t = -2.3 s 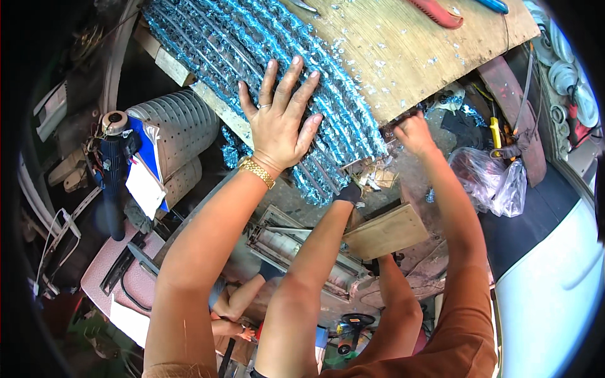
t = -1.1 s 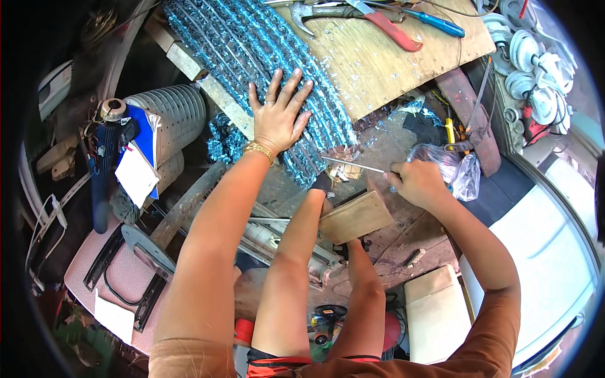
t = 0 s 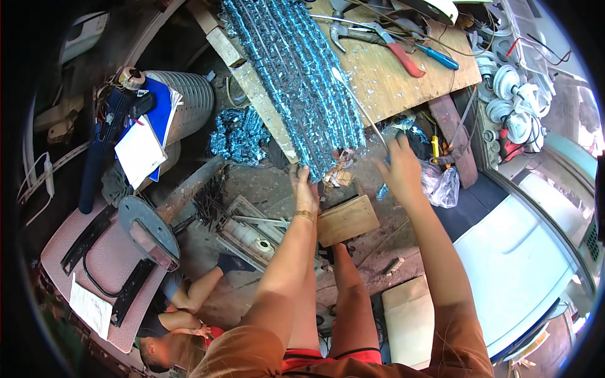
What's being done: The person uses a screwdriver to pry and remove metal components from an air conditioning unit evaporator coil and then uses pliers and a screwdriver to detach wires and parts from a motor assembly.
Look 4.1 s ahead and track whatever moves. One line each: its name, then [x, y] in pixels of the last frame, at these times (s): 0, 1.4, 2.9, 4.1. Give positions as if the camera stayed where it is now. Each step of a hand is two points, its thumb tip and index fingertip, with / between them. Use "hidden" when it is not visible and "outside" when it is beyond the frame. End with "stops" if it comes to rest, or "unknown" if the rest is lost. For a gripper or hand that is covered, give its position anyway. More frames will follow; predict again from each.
blue finned evaporator coil with tubes: [293, 80] [302, 72] [300, 65] [302, 63]
long screwdriver with blue handle: [372, 125] [354, 119] [377, 71] [377, 71]
small clump of blue fins: [314, 167] [292, 181] hidden hidden
left hand: [307, 167]/[298, 160] [285, 189]/[285, 186] unknown
right hand: [375, 162]/[387, 150] [357, 156]/[365, 153] [348, 163]/[354, 172] [351, 156]/[350, 163]

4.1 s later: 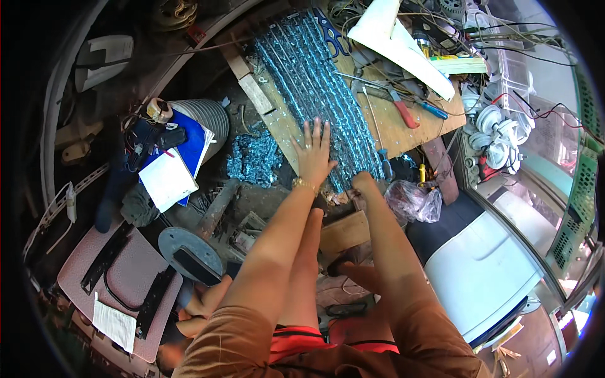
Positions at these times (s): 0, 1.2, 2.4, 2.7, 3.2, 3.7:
blue finned evaporator coil with tubes: [317, 104] [318, 98] [316, 85] [314, 86] [310, 135] [306, 125]
left hand: [336, 165]/[325, 123] [334, 163]/[324, 117] [313, 108]/[300, 64] [316, 106]/[300, 82] [277, 165]/[265, 150] [255, 101]/[246, 75]
right hand: [353, 182]/[351, 188] [353, 184]/[351, 188] [344, 152]/[343, 150] [337, 132]/[330, 132] [324, 162]/[321, 165] [331, 170]/[326, 173]

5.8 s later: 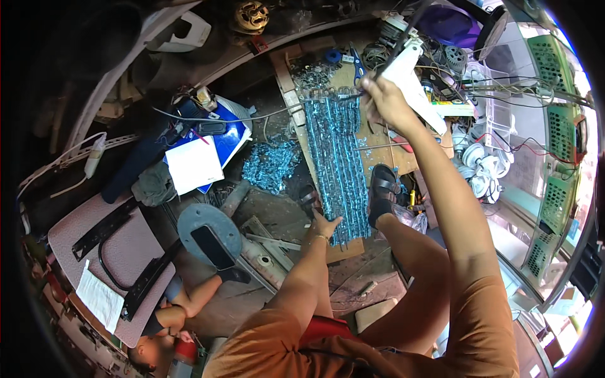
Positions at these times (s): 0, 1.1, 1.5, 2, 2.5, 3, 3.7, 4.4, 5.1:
blue finned evaporator coil with tubes: [337, 165] [335, 125] [338, 127] [336, 125] [337, 122] [337, 118] stops
left hand: [339, 217]/[315, 206] [336, 195]/[333, 159] [338, 197]/[335, 161] [338, 197]/[336, 161] [334, 182]/[338, 153] [336, 194]/[341, 155] [337, 189]/[340, 150] [335, 177]/[342, 145] [329, 199]/[330, 176]
right hand: [365, 84]/[360, 86] [344, 208]/[343, 215] [342, 205]/[343, 213] [346, 203]/[350, 213] [341, 199]/[335, 200] [344, 201]/[342, 202] [342, 201]/[343, 201] [345, 194]/[344, 193] [343, 186]/[342, 190]

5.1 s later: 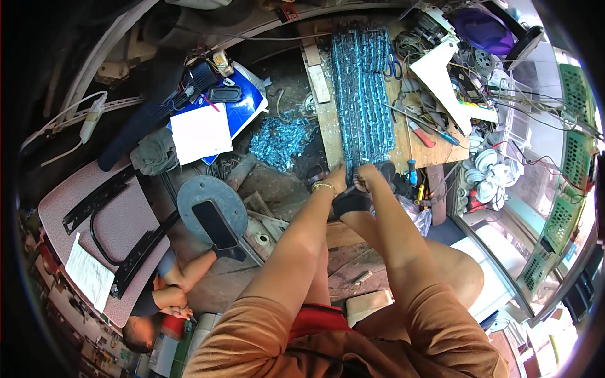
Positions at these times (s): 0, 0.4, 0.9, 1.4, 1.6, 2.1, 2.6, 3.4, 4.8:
blue finned evaporator coil with tubes: [363, 97] [360, 87] [358, 89] [352, 89] [352, 90] [357, 90] [357, 90] [359, 85] [363, 82]
rectangular chunk of blue fins: hidden hidden [371, 157] [363, 172] [368, 182] [315, 194] [284, 180] stops
left hand: [339, 183]/[342, 160] [326, 170]/[326, 157] [341, 179]/[333, 166] [337, 162]/[334, 168] [333, 164]/[332, 162] [316, 153]/[311, 145] [287, 184]/[280, 181] [340, 163]/[345, 160] [330, 173]/[331, 178]
right hand: [355, 171]/[353, 175] [344, 163]/[343, 161] [353, 160]/[347, 160] [370, 180]/[368, 182] [372, 192]/[378, 189] [304, 195]/[308, 194] [351, 208]/[350, 205] [343, 160]/[340, 162] [358, 160]/[359, 162]

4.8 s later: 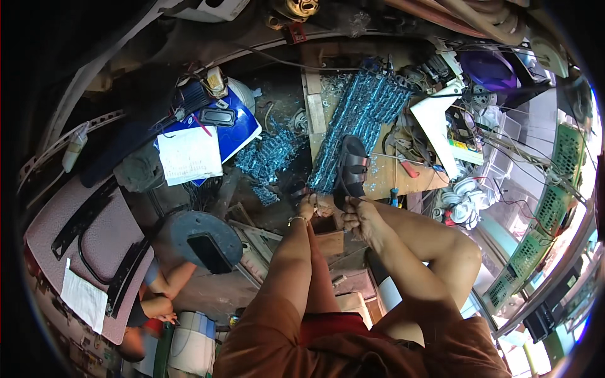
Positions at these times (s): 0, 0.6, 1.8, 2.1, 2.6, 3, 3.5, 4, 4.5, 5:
blue finned evaporator coil with tubes: [361, 118] [360, 116] [367, 111] [368, 108] [379, 117] [400, 122] [397, 138] [390, 134] [395, 166] [371, 168]
strip of blue fins: hidden hidden hidden hidden hidden [328, 142] [302, 187] hidden hidden hidden
slab of blue fins: hidden hidden hidden hidden hidden hidden [353, 167] [353, 167] [299, 195] [269, 154]
left hand: [314, 191]/[314, 194] [316, 195]/[312, 190] [322, 158]/[318, 161] [329, 146]/[318, 142] [327, 143]/[315, 136] [325, 165]/[306, 153] [295, 183]/[283, 176] [347, 136]/[346, 106] [286, 191]/[270, 173] [262, 158]/[233, 151]
right hand: [348, 196]/[348, 199] [346, 196]/[332, 202] [326, 214]/[329, 213] [321, 190]/[317, 193] [348, 243]/[347, 247] [405, 233]/[394, 229] [412, 237]/[402, 237] [409, 248]/[405, 248] [392, 249]/[389, 253] [386, 249]/[386, 245]

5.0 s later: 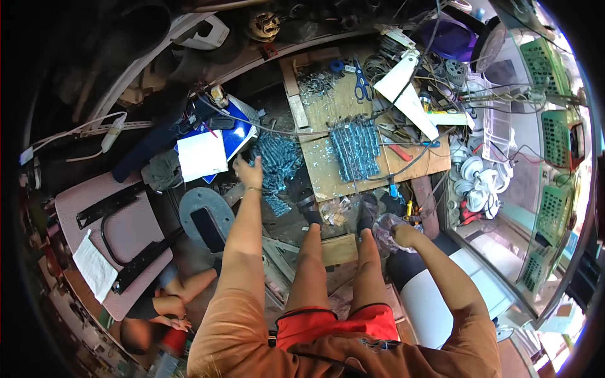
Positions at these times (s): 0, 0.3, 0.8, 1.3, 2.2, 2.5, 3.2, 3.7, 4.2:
blue finned evaporator coil with tubes: [354, 149] [354, 147] [347, 151] [344, 156] [336, 155] [334, 160] [326, 93] [353, 104] [390, 131]
left hand: [262, 157]/[239, 154] [342, 199]/[356, 178] [353, 218]/[351, 223] [325, 223]/[328, 220] [320, 225]/[324, 228] [315, 224]/[320, 227] [332, 210]/[339, 209] [347, 216]/[350, 212] [324, 180]/[301, 166]
right hand: [393, 241]/[394, 237] [377, 242]/[379, 239] [367, 207]/[376, 206] [377, 168]/[372, 183] [342, 177]/[342, 188] [361, 157]/[357, 173] outside/[416, 23] [436, 15]/[451, 60] [459, 80]/[460, 116]

